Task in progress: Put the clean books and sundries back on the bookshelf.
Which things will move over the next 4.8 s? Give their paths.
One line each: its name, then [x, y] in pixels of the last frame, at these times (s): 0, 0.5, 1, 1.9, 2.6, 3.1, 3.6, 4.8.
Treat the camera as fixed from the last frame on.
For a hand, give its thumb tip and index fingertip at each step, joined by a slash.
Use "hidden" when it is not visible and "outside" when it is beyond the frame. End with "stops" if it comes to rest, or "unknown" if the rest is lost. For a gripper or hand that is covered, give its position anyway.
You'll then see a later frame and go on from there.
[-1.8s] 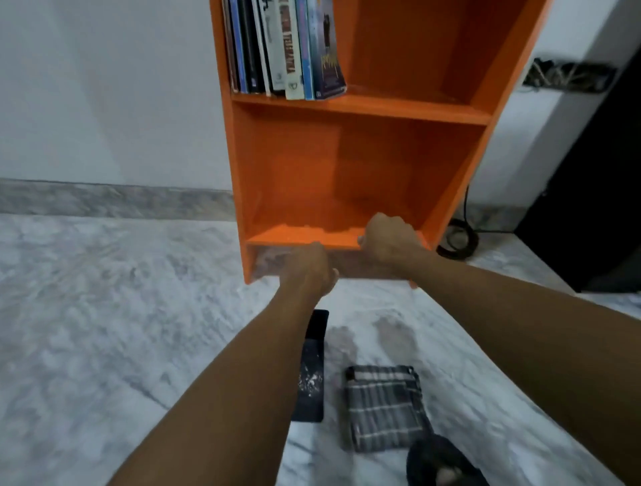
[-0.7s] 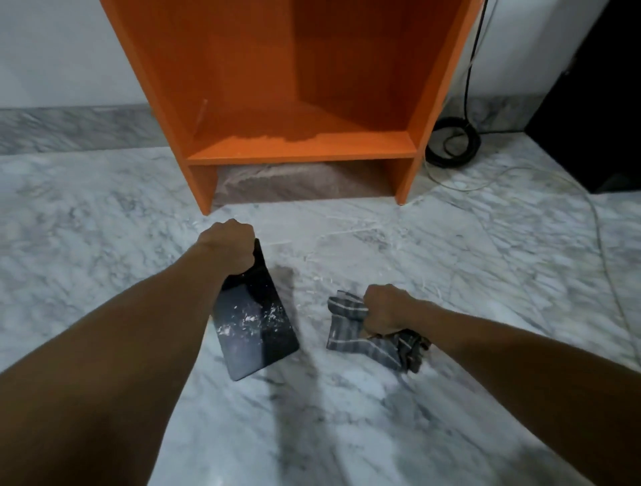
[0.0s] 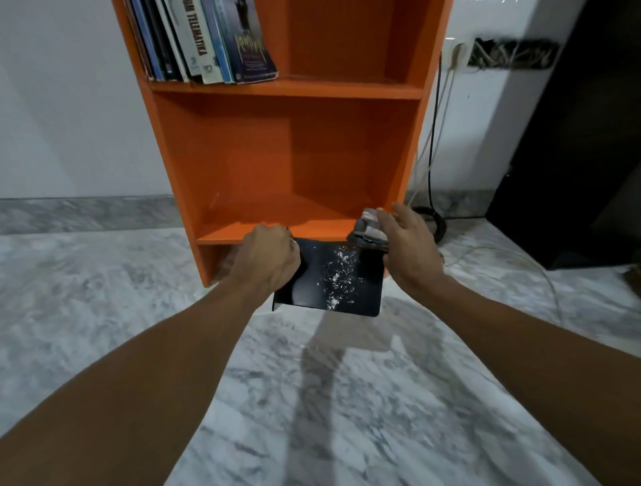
black metal bookend: [330, 278] [337, 269] [328, 255] [365, 245] [319, 227] [313, 245] [323, 251] [290, 244]
grey plaid rag: [369, 231] [371, 240] [340, 287] [323, 268] [331, 308] [342, 270] [385, 267] [374, 245]
left hand: [286, 232]/[277, 253] [290, 228]/[283, 248] [287, 218]/[281, 244] [298, 197]/[291, 240] [239, 197]/[249, 234] [312, 198]/[305, 217] [284, 224]/[285, 239] [234, 193]/[238, 207]
right hand: [398, 249]/[384, 207] [398, 266]/[372, 224] [372, 300]/[338, 266] [330, 275]/[322, 270] [344, 301]/[330, 298] [333, 257]/[334, 252] [378, 247]/[382, 244] [358, 236]/[348, 223]

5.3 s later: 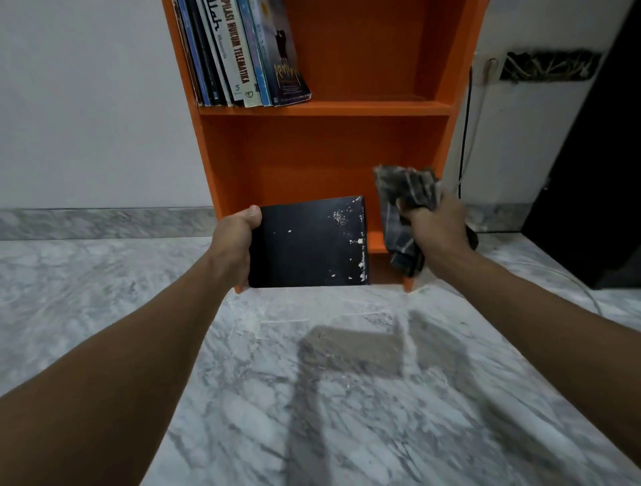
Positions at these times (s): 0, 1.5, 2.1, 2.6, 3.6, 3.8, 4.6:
black metal bookend: [309, 243] [325, 235] [330, 245] [319, 249] [301, 298] [301, 280] outside
grey plaid rag: [404, 215] [352, 250] [348, 189] [299, 380] [329, 378] stops
left hand: [258, 209]/[265, 206] [296, 196]/[304, 217] [300, 196]/[313, 208] [261, 203]/[279, 217] [270, 247]/[271, 261] [275, 221]/[277, 239] [179, 74]/[187, 99]
right hand: [401, 205]/[402, 195] [372, 267]/[357, 227] [374, 219]/[353, 172] [324, 379]/[305, 369] [319, 335]/[323, 283] [309, 331]/[323, 252] [254, 89]/[305, 48]

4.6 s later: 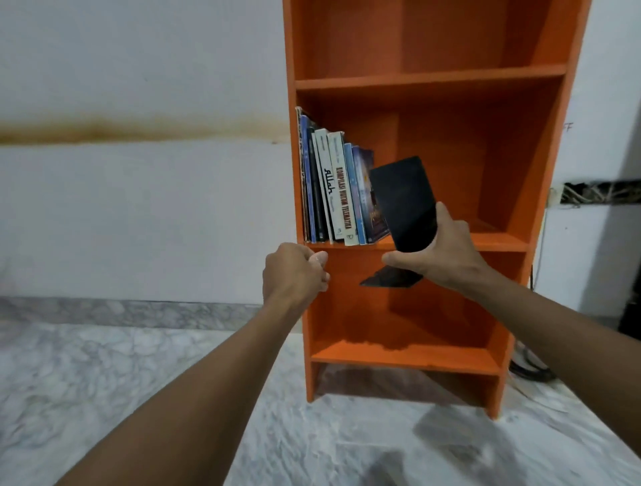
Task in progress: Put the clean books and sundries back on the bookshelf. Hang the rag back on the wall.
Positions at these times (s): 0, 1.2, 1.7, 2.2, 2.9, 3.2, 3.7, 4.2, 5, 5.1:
black metal bookend: [405, 213] [441, 192] [393, 194] [367, 200] [357, 200] [360, 198] [356, 204] stops
row of books: [339, 188] [321, 193] [313, 181] [306, 189] [307, 188] [317, 185] [324, 184] stops
left hand: [323, 246]/[325, 263] [379, 186]/[317, 178] [367, 158]/[312, 165] [357, 175]/[308, 179] [354, 172]/[298, 175] [360, 195]/[307, 178] [382, 299]/[340, 270] [451, 410]/[414, 380] outside outside
right hand: [380, 259]/[414, 223] [430, 223]/[431, 190] [388, 225]/[389, 195] [357, 251]/[365, 209] [351, 256]/[360, 205] [356, 260]/[360, 219] [409, 353]/[407, 309] [484, 441]/[485, 430] outside outside

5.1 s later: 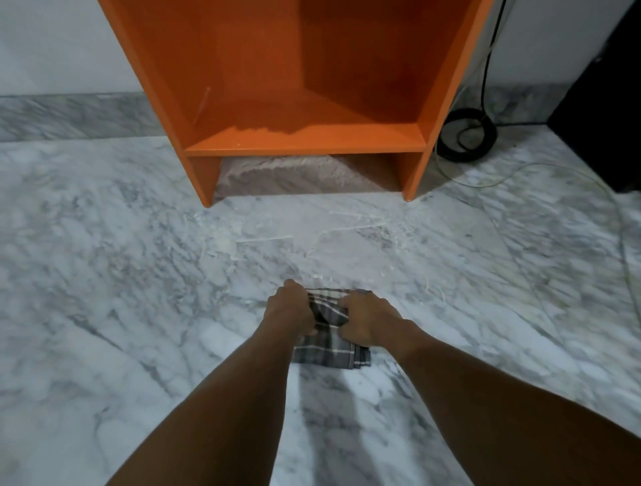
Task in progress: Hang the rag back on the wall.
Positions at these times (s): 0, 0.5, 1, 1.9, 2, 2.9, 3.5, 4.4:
grey plaid rag: [332, 330] [363, 269] [361, 208] hidden hidden hidden hidden hidden
left hand: [311, 320]/[291, 293] [349, 265]/[334, 266] [312, 143]/[313, 155] unknown
right hand: [345, 327]/[343, 322] [398, 219]/[380, 203] [393, 137]/[404, 139] unknown

